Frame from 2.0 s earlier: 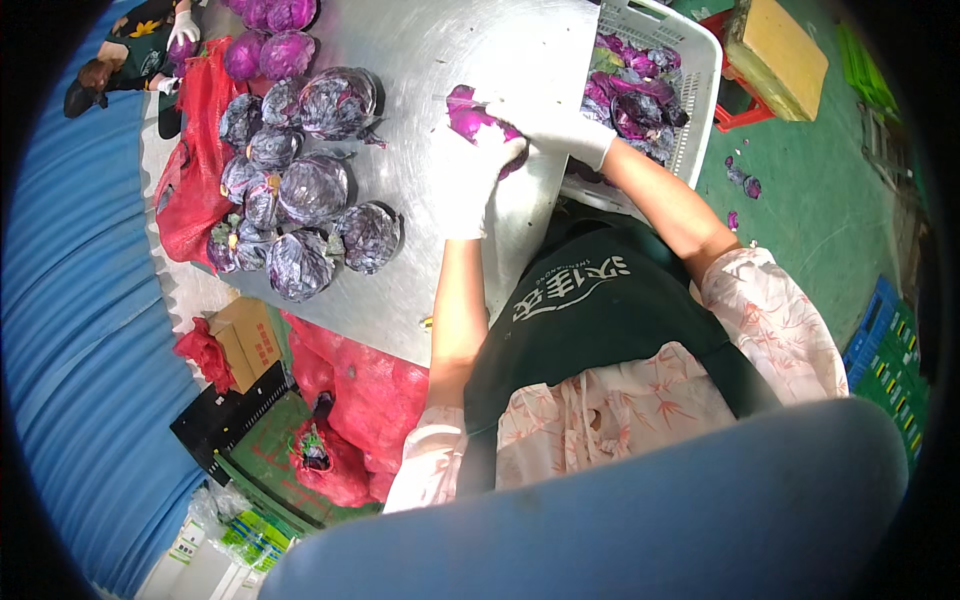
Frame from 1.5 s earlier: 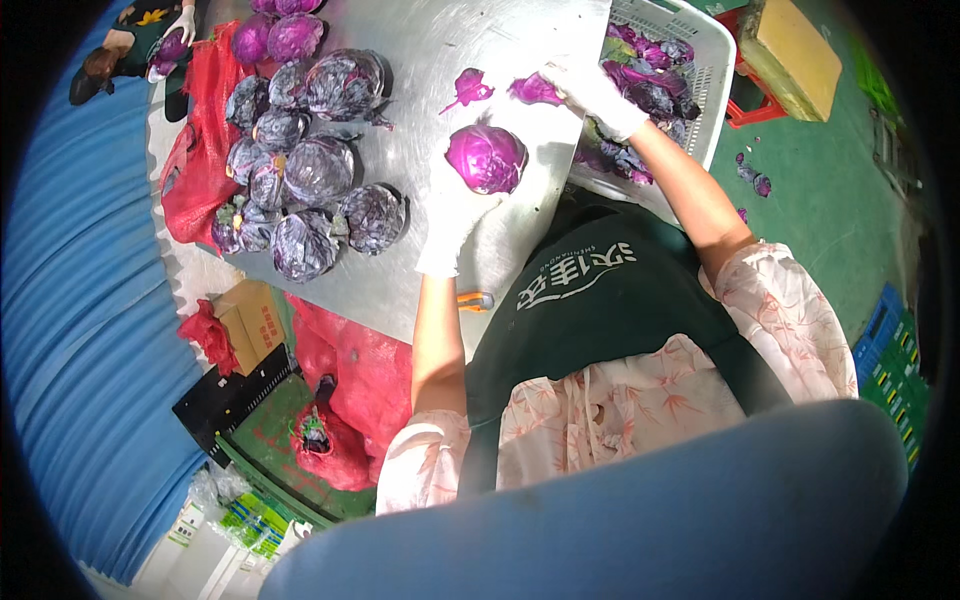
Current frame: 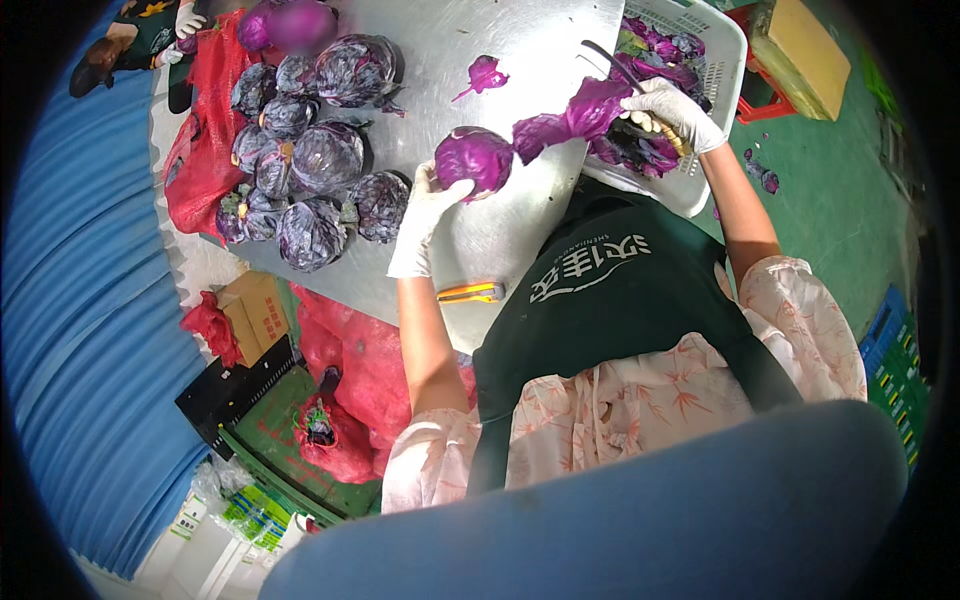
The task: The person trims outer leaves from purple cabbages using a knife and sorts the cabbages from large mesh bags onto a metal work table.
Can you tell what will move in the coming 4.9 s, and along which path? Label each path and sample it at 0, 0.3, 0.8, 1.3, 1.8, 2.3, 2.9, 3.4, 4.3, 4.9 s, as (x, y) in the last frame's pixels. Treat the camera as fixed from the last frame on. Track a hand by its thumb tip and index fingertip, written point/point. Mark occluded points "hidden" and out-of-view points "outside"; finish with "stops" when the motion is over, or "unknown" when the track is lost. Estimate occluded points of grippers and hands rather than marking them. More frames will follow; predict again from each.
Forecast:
trimmed bright purple cabbage: (474, 160) (477, 153) (505, 169) (481, 164) (449, 42) outside outside outside outside outside
dark-leaved purple cabbage: (379, 206) (379, 206) (379, 206) (379, 206) (379, 206) (379, 206) (518, 142) (493, 119) (556, 39) (567, 47)
trimming knife: (627, 78) (678, 56) (465, 92) (582, 35) (665, 58) (427, 132) (501, 78) (514, 53) (549, 29) (567, 50)
small torn purple leaf: (485, 73) (485, 73) (462, 85) (562, 38) hidden hidden hidden hidden hidden hidden
left hand: (474, 184)/(443, 158) (496, 169)/(447, 150) (499, 212)/(464, 162) (473, 171)/(459, 149) (401, 44)/(438, 26) (368, 216)/(355, 223) (487, 121)/(502, 108) (527, 125)/(489, 108) outside outside
right hand: (621, 98)/(626, 111) (658, 53)/(671, 46) (483, 113)/(465, 74) (590, 57)/(573, 39) (671, 90)/(665, 54) (450, 135)/(434, 126) (520, 126)/(505, 83) (522, 87)/(516, 82) (566, 45)/(570, 13) (592, 53)/(586, 32)

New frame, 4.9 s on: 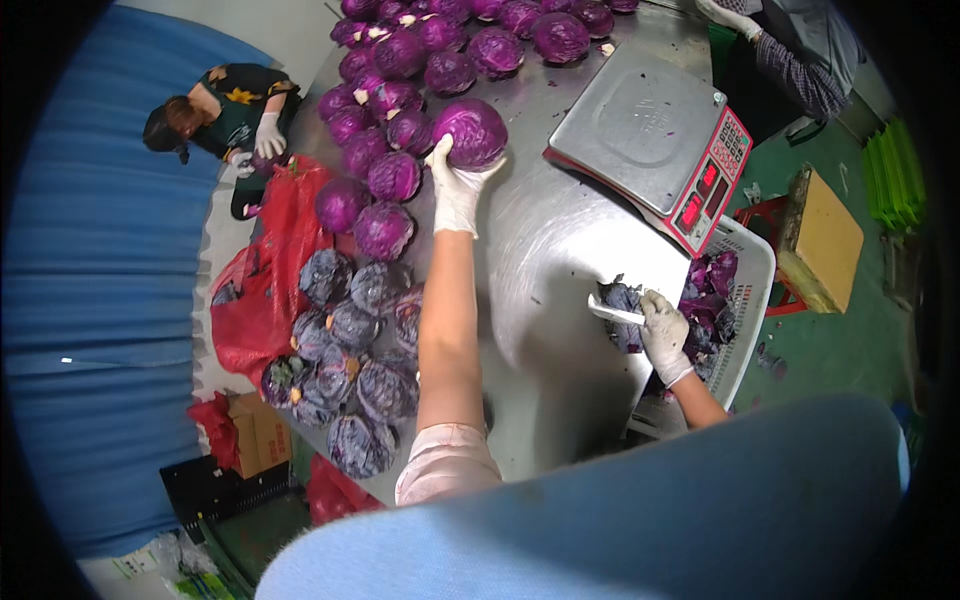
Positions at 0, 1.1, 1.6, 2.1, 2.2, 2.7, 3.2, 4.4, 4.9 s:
trimmed bright purple cabbage: (470, 133) (557, 433) (554, 436) (558, 426) (568, 424) (581, 388) (569, 418) (572, 396) (571, 414)
dark-leaved purple cabbage: (624, 315) (452, 416) stops
trimming knife: (622, 313) (586, 361) (594, 400) (578, 399) (591, 402) (582, 374) (607, 310) (565, 383) (580, 356)
left hand: (451, 139)/(458, 128) (563, 451)/(537, 408) (576, 454)/(521, 413) (571, 437)/(522, 398) (593, 446)/(535, 392) (605, 409)/(542, 365) (581, 437)/(531, 393) (589, 403)/(537, 380) (585, 422)/(537, 384)
right hand: (644, 317)/(643, 297) (578, 391)/(580, 387) (596, 430)/(587, 420) (590, 425)/(576, 409) (593, 422)/(578, 402) (600, 400)/(592, 381) (619, 328)/(616, 331) (585, 401)/(583, 377) (587, 370)/(583, 352)

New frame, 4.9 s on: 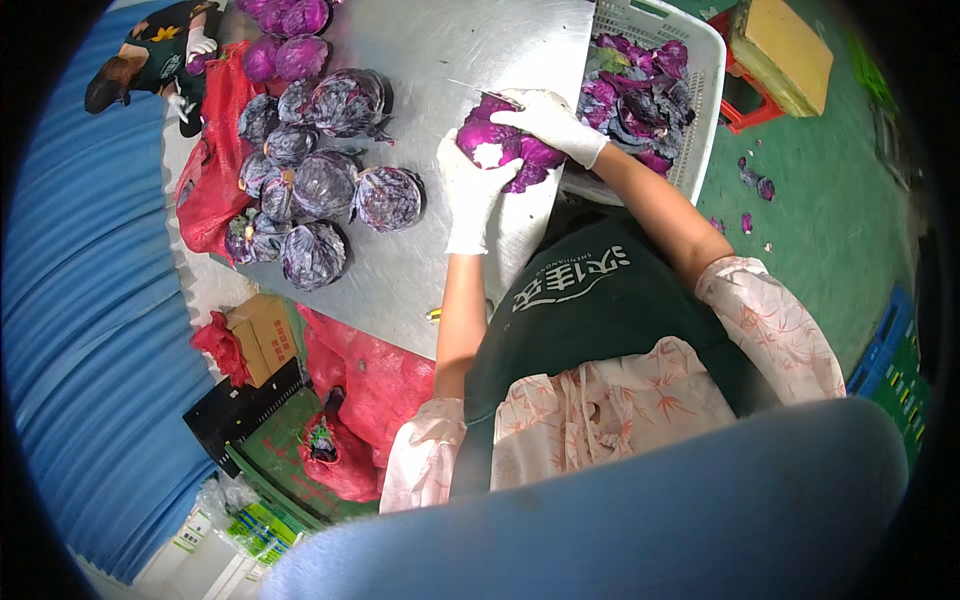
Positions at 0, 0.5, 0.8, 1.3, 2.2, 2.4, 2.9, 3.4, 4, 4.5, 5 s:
trimmed bright purple cabbage: (489, 144) (466, 178) (478, 170) (485, 146) (494, 162) (505, 155) (462, 124) (396, 1) hidden hidden hidden
dark-leaved purple cabbage: (387, 198) (387, 198) (387, 198) (387, 198) (387, 198) (387, 198) (387, 198) (387, 198) (451, 152) (491, 132) (505, 142)
trimming knife: (492, 96) (535, 94) (495, 102) (524, 133) (507, 128) (489, 133) (660, 84) (586, 108) (540, 104) (492, 103) (488, 109)
left hand: (517, 165)/(454, 131) (493, 193)/(436, 161) (507, 195)/(448, 150) (522, 165)/(456, 132) (542, 191)/(484, 133) (540, 189)/(484, 135) (471, 132)/(449, 109) (415, 124)/(399, 122) (437, 172)/(452, 164) (516, 150)/(474, 119) (528, 180)/(462, 122)
right hand: (502, 107)/(497, 95) (523, 113)/(523, 80) (504, 115)/(502, 104) (532, 150)/(535, 154) (509, 149)/(516, 131) (524, 151)/(526, 139) (654, 104)/(653, 87) (603, 120)/(588, 102) (461, 172)/(457, 122) (511, 131)/(523, 115) (522, 118)/(517, 108)

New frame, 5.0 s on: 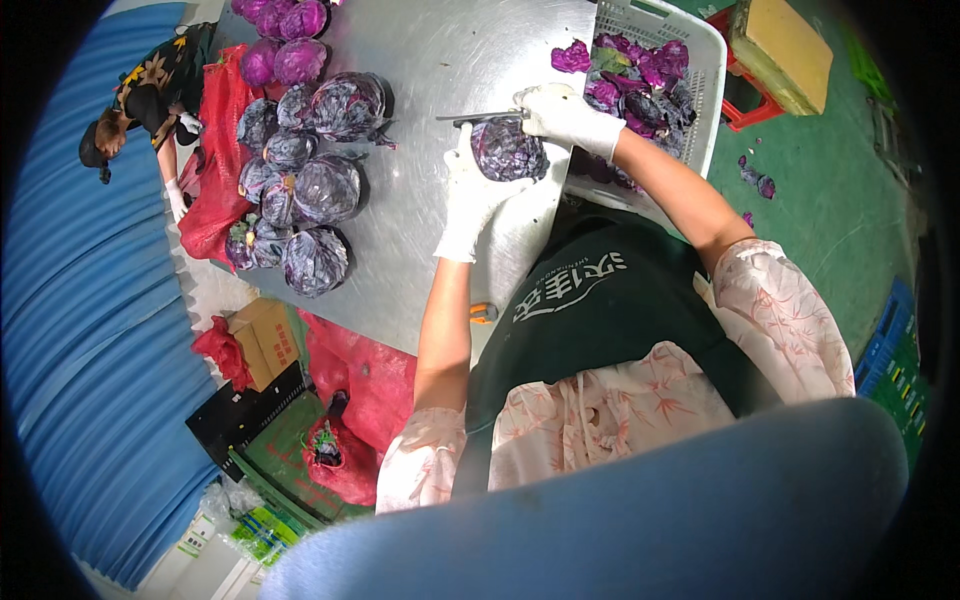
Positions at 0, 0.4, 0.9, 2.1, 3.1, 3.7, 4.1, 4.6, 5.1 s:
dark-leaved purple cabbage: (507, 148) (506, 142) (499, 161) (489, 154) (489, 149) (469, 192) (477, 177) (489, 161) (486, 147)
trimming knife: (489, 115) (494, 137) (580, 69) (512, 118) (488, 116) (518, 96) (600, 87) (491, 138) (490, 139)
gray-purple leaf piece: hidden hidden hidden (466, 110) (443, 77) stops
left hand: (531, 187)/(463, 129) (549, 170)/(511, 121) (526, 198)/(460, 141) (526, 187)/(458, 138) (519, 178)/(448, 146) (489, 215)/(436, 185) (502, 191)/(430, 172) (522, 175)/(448, 145) (527, 158)/(490, 132)
right hand: (523, 124)/(518, 114) (530, 150)/(521, 128) (579, 80)/(588, 75) (530, 139)/(525, 140) (510, 131)/(501, 122) (538, 119)/(537, 100) (598, 109)/(594, 80) (520, 157)/(518, 148) (528, 151)/(506, 130)

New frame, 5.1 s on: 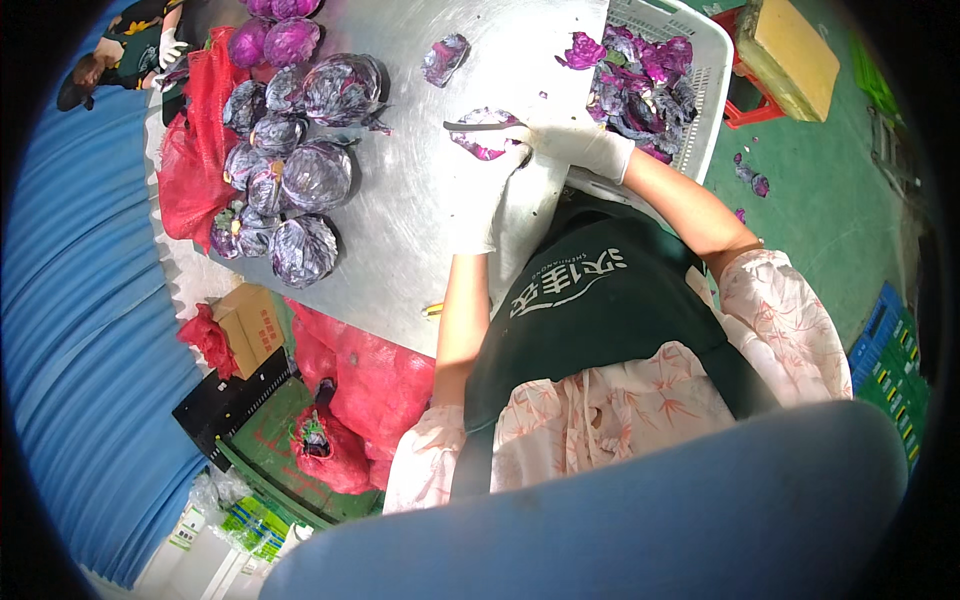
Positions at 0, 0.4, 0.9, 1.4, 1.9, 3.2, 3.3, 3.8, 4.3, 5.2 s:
dark-leaved purple cabbage: (487, 135) (508, 152) (490, 128) (478, 180) (498, 143) (473, 148) (471, 148) (464, 138) (486, 141) (514, 131)
trimming knife: (490, 126) (510, 83) (486, 119) (513, 74) (490, 130) (476, 102) (482, 106) (469, 126) (495, 92) (488, 101)
left hand: (533, 149)/(494, 121) (537, 176)/(468, 133) (532, 146)/(493, 118) (499, 207)/(441, 166) (538, 157)/(469, 136) (509, 176)/(433, 130) (508, 181)/(435, 133) (503, 153)/(468, 124) (525, 166)/(452, 129) (545, 156)/(486, 111)
right hand: (530, 141)/(508, 118) (518, 88)/(516, 85) (521, 141)/(511, 118) (541, 90)/(538, 90) (523, 152)/(520, 140) (506, 128)/(497, 127) (513, 134)/(498, 127) (506, 135)/(480, 122) (499, 88)/(486, 77) (523, 108)/(520, 89)

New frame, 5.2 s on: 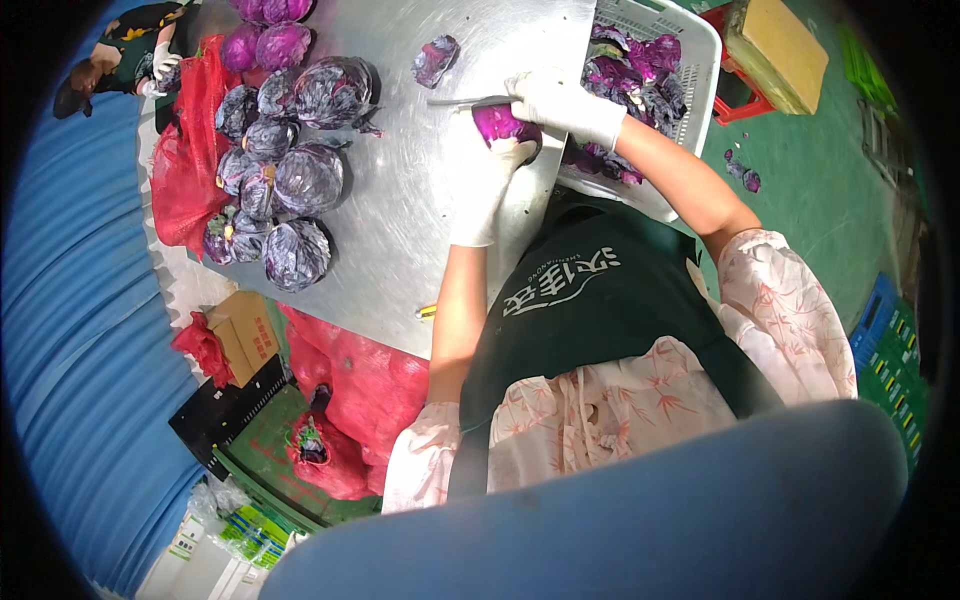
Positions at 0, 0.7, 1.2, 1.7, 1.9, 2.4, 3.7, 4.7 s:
dark-leaved purple cabbage: (506, 129) (478, 180) (469, 173) (471, 179) (464, 171) (461, 141) (479, 162) (469, 171)
trimming knife: (480, 100) (638, 58) (501, 137) (535, 113) (472, 120) (472, 133) hidden (462, 162)
left hand: (536, 154)/(478, 110) (494, 215)/(443, 157) (492, 192)/(430, 154) (431, 185)/(468, 170) (480, 183)/(423, 167) (492, 159)/(430, 137) (518, 194)/(443, 160) (518, 183)/(458, 172)
right hand: (515, 107)/(511, 88) (633, 73)/(639, 48) (500, 166)/(498, 153) (536, 127)/(546, 107) (502, 157)/(496, 165) (514, 147)/(513, 144) (492, 142)/(490, 133) (501, 177)/(498, 168)

